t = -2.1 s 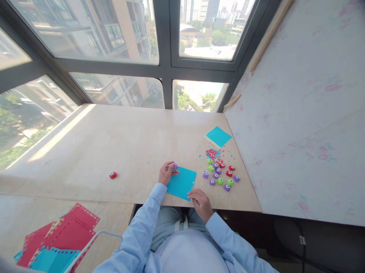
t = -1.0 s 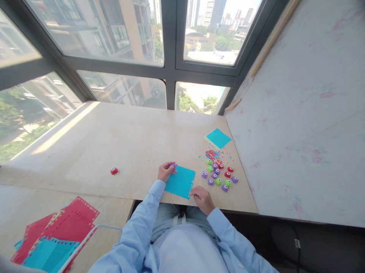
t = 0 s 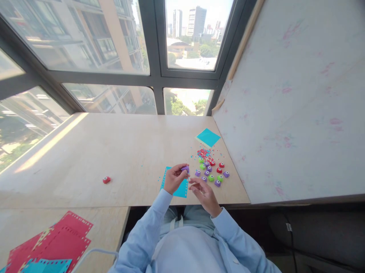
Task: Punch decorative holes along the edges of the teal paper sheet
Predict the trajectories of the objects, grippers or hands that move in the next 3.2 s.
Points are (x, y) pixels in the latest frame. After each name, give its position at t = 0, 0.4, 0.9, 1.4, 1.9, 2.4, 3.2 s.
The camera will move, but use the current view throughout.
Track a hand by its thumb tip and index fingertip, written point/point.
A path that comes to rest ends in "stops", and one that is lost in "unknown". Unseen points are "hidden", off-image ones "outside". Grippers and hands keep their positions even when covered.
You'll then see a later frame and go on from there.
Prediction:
purple craft punch: (185, 169) (190, 177) (193, 180) (186, 182) (184, 189) (210, 161) (226, 165)
left hand: (187, 170)/(188, 165) (192, 181)/(191, 172) (194, 185)/(194, 178) (187, 188)/(187, 179) (180, 197)/(179, 183) (158, 187)/(158, 185) (158, 187)/(159, 186)
right hand: (193, 187)/(190, 181) (193, 181)/(190, 178) (196, 183)/(193, 181) (190, 185)/(187, 183) (185, 190)/(183, 188) (207, 164)/(210, 161) (226, 165)/(227, 163)

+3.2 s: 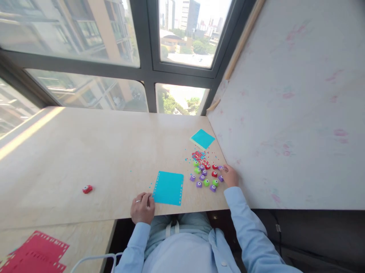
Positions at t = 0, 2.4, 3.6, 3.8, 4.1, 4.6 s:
red craft punch: (87, 189) (93, 183) (157, 189) (156, 189) (156, 188) (149, 187)
left hand: (150, 195)/(151, 194) (103, 182)/(95, 179) (160, 190)/(157, 187) (160, 190)/(157, 187) (158, 190)/(157, 186) (152, 188)/(148, 185)
right hand: (221, 169)/(222, 166) (197, 202)/(192, 201) (181, 188)/(182, 179) (182, 185)/(184, 179) (180, 186)/(182, 180) (182, 189)/(182, 186)

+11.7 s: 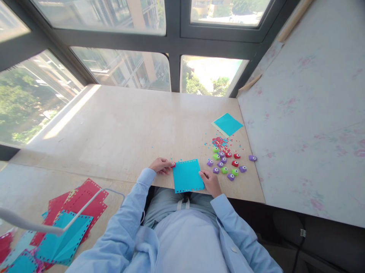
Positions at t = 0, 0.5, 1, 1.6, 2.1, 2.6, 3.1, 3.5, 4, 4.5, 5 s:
red craft punch: (172, 165) (173, 164) (173, 164) (173, 164) (169, 163) (168, 162) (169, 161) (188, 173) (199, 177) (205, 175) (206, 173)
left hand: (176, 164)/(170, 167) (176, 163)/(167, 163) (176, 164)/(168, 163) (176, 163)/(168, 164) (172, 160)/(167, 163) (172, 162)/(169, 159) (173, 162)/(169, 160) (193, 175)/(187, 174) (199, 176)/(195, 181) (188, 173)/(187, 163) (191, 169)/(188, 159)
right hand: (200, 172)/(197, 173) (200, 171)/(197, 173) (200, 172)/(198, 173) (202, 172)/(199, 173) (202, 171)/(200, 172) (202, 172)/(200, 170) (201, 179)/(197, 176) (190, 183)/(190, 173) (198, 180)/(197, 175) (203, 177)/(204, 174) (208, 174)/(204, 171)

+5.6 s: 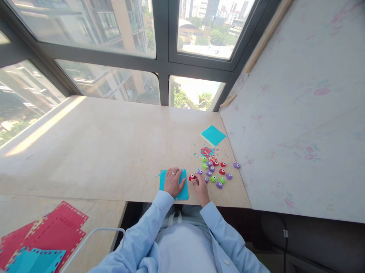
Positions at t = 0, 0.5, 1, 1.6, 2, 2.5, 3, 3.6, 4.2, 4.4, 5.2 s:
red craft punch: (193, 177) (190, 173) (188, 170) (189, 172) (189, 172) (188, 172) stops
right hand: (194, 179)/(192, 175) (191, 174)/(187, 170) (188, 173)/(187, 166) (190, 173)/(187, 168) (190, 175)/(189, 169) (189, 175)/(187, 170) (187, 173)/(186, 170) stops

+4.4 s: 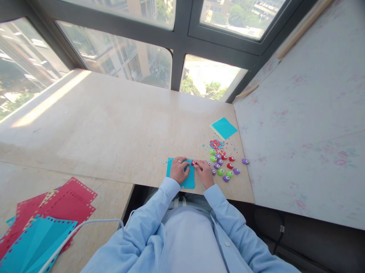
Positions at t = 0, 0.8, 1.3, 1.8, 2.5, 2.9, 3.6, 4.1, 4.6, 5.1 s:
red craft punch: (194, 163) (193, 161) (193, 161) (194, 161) (193, 161) (193, 160) (197, 164) (200, 172) (199, 175) (198, 179)
right hand: (196, 164)/(194, 160) (196, 162)/(193, 158) (197, 159)/(198, 156) (193, 159)/(196, 160) (193, 160)/(194, 161) (193, 161)/(192, 158) (197, 166)/(196, 161) (202, 170)/(201, 170) (195, 171)/(194, 166) (194, 170)/(192, 167)

